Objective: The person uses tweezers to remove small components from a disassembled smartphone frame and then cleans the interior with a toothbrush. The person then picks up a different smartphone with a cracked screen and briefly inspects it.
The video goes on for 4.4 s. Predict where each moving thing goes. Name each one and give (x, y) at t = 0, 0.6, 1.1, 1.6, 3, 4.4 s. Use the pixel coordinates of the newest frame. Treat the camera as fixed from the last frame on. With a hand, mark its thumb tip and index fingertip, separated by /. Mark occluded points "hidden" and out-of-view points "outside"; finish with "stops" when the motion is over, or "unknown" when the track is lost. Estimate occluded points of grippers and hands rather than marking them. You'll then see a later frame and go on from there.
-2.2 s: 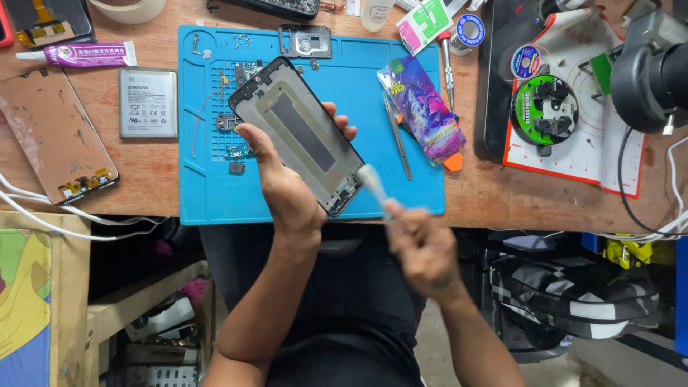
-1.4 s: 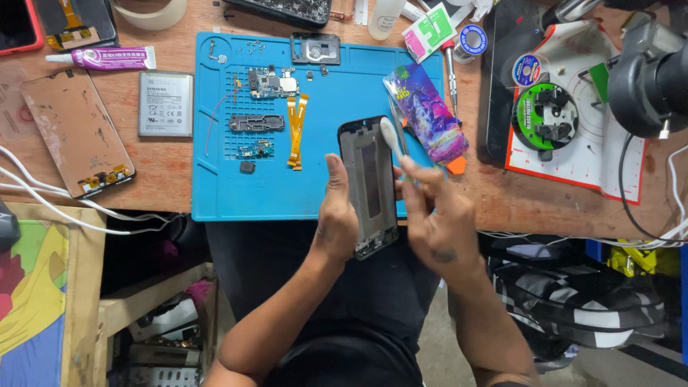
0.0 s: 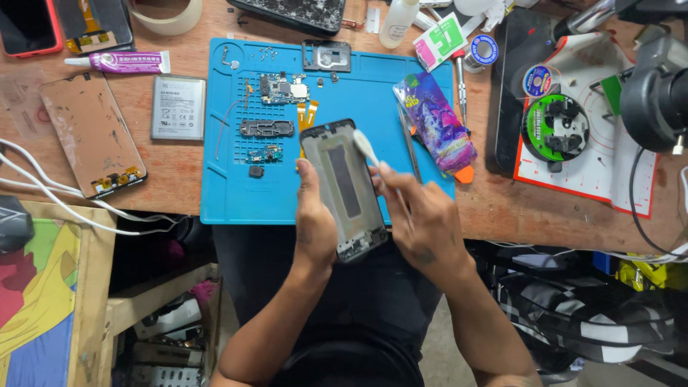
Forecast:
gray smartphone frame with black rim: (344, 189) (350, 171) (336, 152) (327, 148) (333, 157) (350, 152)
white and green toothbrush: (385, 180) (426, 255) (425, 253) (392, 250) (432, 183) (430, 187)
left hand: (297, 161)/(356, 151) (303, 151)/(361, 142) (288, 138)/(351, 124) (269, 134)/(341, 115) (275, 162)/(341, 122) (298, 144)/(369, 125)
right hand: (387, 188)/(381, 169) (425, 269)/(424, 248) (428, 269)/(427, 244) (390, 255)/(389, 236) (411, 195)/(404, 195) (400, 197)/(398, 212)

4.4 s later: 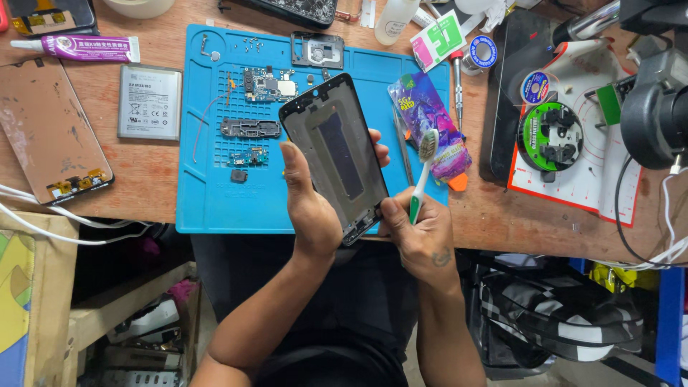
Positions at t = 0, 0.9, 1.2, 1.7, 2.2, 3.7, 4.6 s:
gray smartphone frame with black rim: (337, 157) (336, 145) (335, 143) (327, 140) stops
white and green toothbrush: (419, 191) (435, 213) (428, 221) (419, 224) (390, 246) (387, 219) (373, 250)
left hand: (278, 148)/(357, 127) (278, 127)/(354, 110) (276, 130)/(351, 109) (261, 129)/(345, 106) (264, 130)/(341, 106) (278, 139)/(343, 117) (268, 133)/(342, 115)
right hand: (389, 202)/(386, 217) (427, 211)/(399, 206) (424, 225)/(428, 198) (418, 230)/(411, 215) (385, 246)/(380, 234) (371, 227)/(372, 228) (352, 246)/(352, 211)

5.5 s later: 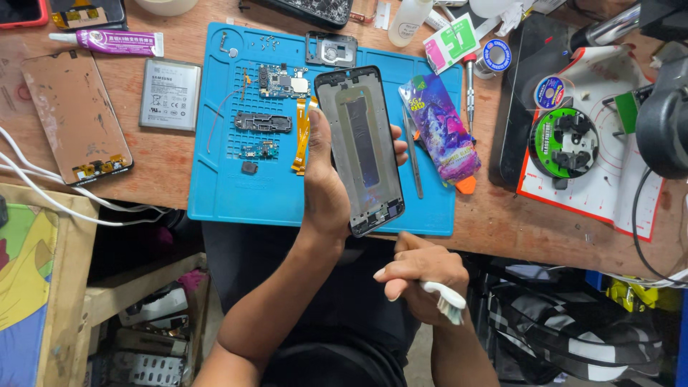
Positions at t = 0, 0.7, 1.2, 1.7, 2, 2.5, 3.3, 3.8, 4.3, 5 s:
gray smartphone frame with black rim: (360, 148) (333, 130) (355, 172) (278, 177) (251, 183) (184, 190) (361, 145) (368, 142) (374, 136) (142, 131)
white and green toothbrush: (439, 293) (425, 252) (437, 182) (442, 169) (391, 184) (356, 194) (492, 108) (470, 116) stops
purple patterned plastic card: (439, 128) (439, 128) (439, 128) (441, 116) (436, 114) stops
left hand: (306, 115)/(377, 112) (271, 100)/(354, 96) (347, 141)/(368, 134) (251, 150)/(297, 135) (217, 160)/(266, 142) (132, 172)/(206, 141) (366, 129)/(358, 112) (367, 138)/(341, 85) (359, 125)/(351, 84) (103, 98)/(89, 64)
right hand: (386, 299)/(382, 275) (384, 250)/(381, 238) (408, 178)/(428, 160) (428, 160)/(442, 146) (384, 177)/(383, 146) (351, 189)/(342, 154) (489, 148)/(500, 101) (409, 153)/(422, 128) (396, 159)/(403, 139) (392, 161)/(395, 146)

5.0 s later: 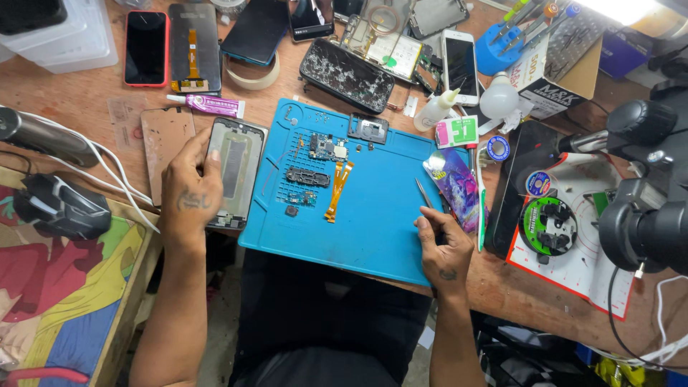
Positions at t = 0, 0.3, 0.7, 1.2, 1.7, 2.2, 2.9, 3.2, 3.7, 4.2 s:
white and green toothbrush: (480, 199) (480, 199) (480, 199) (480, 199) (480, 199) (480, 199) (480, 199) (480, 199) (480, 199) (487, 169)
purple patterned plastic card: (454, 188) (454, 188) (454, 188) (454, 188) (454, 188) (458, 178) (468, 171) (469, 173) (476, 177) (469, 169)
orange and black pry tool: (448, 212) (448, 212) (448, 212) (448, 212) (448, 212) (448, 212) (448, 212) (448, 212) (459, 225) (435, 221)
left hand: (216, 148)/(211, 124) (236, 163)/(207, 131) (254, 176)/(212, 138) (245, 166)/(214, 140) (404, 218)/(404, 208) (414, 226)/(414, 218) (411, 228)/(414, 223) (412, 233)/(414, 227) stops
right hand: (419, 220)/(423, 208) (419, 219)/(422, 209) (416, 221)/(419, 210) (415, 221)/(417, 209) (430, 221)/(437, 210) (432, 229)/(442, 210) (431, 220)/(451, 200) (435, 226)/(461, 205) (430, 231)/(449, 204) (454, 201)/(473, 176)

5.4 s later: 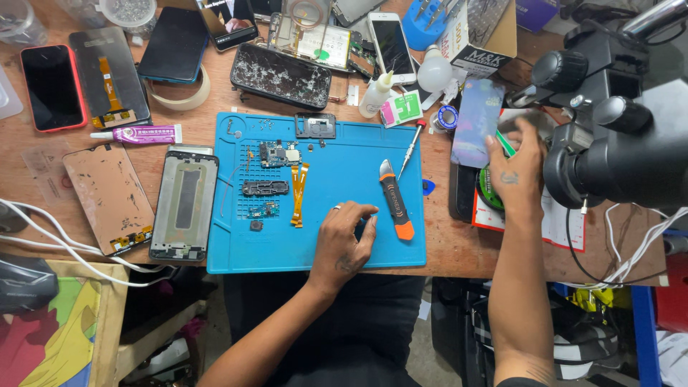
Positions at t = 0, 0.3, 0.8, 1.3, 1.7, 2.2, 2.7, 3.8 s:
white and green toothbrush: (503, 143) (516, 150) (506, 146) stops
purple patterned plastic card: (477, 121) (500, 116) (455, 135) stops
small blue opening pick: (428, 187) (428, 187) (428, 187) (429, 191) (430, 190) (428, 196) (435, 213) (216, 91)
right hand: (488, 143)/(518, 120) (503, 143)/(516, 135) (453, 168)/(457, 156) (428, 198)/(426, 190) (432, 197)/(431, 185) (427, 202)/(427, 193) (435, 221)/(445, 208) (229, 92)/(216, 86)

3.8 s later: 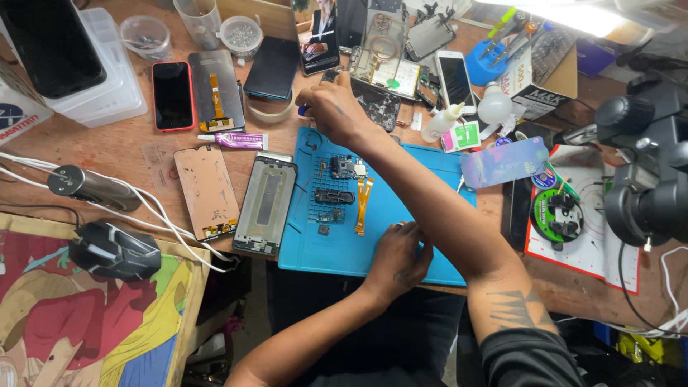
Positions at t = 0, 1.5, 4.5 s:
orange and black pry tool: hidden (469, 227) (495, 246)
left hand: (429, 242)/(432, 235) (432, 233)/(435, 227) (429, 266)/(435, 258)
right hand: (311, 112)/(302, 106) (464, 236)/(473, 212) (625, 121)/(659, 111)

